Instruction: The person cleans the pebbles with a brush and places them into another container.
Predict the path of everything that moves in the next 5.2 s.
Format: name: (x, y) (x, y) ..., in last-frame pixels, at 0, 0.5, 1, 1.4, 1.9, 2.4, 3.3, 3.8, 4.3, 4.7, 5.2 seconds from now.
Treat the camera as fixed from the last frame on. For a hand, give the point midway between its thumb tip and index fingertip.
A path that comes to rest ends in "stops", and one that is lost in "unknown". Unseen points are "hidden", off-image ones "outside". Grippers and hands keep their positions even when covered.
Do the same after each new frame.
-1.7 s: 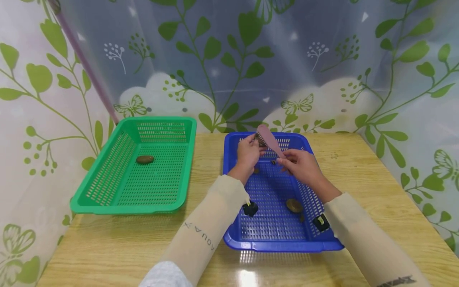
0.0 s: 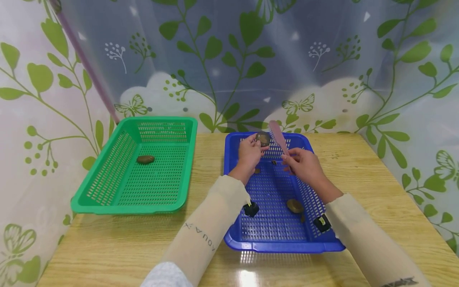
pink brush: (280, 140) (270, 143) (279, 142) (275, 139) (272, 142) (279, 141) (272, 142) stops

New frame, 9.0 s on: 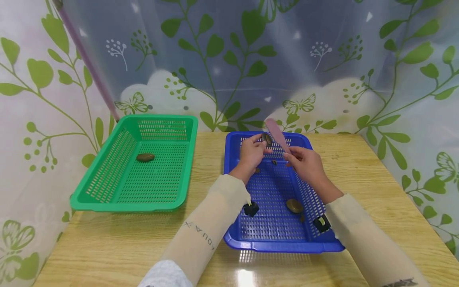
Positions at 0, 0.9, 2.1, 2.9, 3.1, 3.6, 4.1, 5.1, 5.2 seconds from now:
dark gray round pebble: (267, 140) (263, 140) (263, 140) (263, 140) (266, 139) (267, 139) (262, 138) (190, 116) (180, 117)
left hand: (261, 137) (261, 137) (261, 137) (260, 137) (260, 137) (260, 136) (255, 136) (190, 118) (182, 119)

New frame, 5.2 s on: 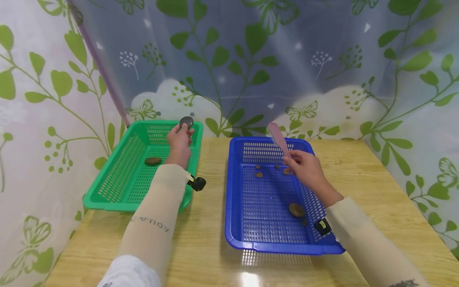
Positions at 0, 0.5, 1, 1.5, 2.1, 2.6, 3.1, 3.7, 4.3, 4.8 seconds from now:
dark gray round pebble: (186, 122) (171, 132) (172, 145) (172, 155) hidden hidden (171, 153) stops
left hand: (188, 124) (171, 131) (171, 146) (169, 154) (179, 140) (210, 121) (249, 126) (280, 156) (292, 181) (297, 204)

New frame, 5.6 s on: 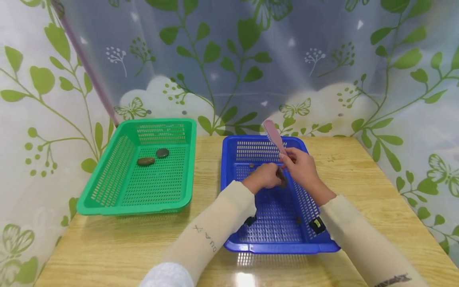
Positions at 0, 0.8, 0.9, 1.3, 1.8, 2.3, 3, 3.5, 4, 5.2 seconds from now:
pink brush: (276, 139) (273, 138) (272, 139) (269, 141) (265, 144) (267, 144) (275, 139) (265, 144) (271, 142) (267, 142)
muddy yellow-brown pebble: (281, 177) (264, 146) (262, 146) (260, 146) (259, 146) (257, 146) (259, 144) (259, 144) stops
left hand: (281, 179) (261, 143) (260, 143) (256, 142) (256, 142) (255, 141) stops
right hand: (279, 152) (276, 152) (275, 152) (274, 154) (271, 157) (273, 156) (278, 152) (272, 156) stops

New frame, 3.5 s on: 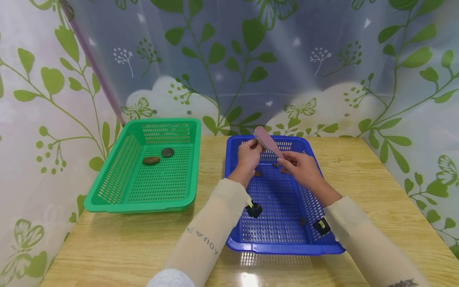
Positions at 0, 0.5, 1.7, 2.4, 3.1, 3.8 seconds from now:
pink brush: (270, 143) (275, 142) (271, 142) (281, 138) (269, 143) (282, 141)

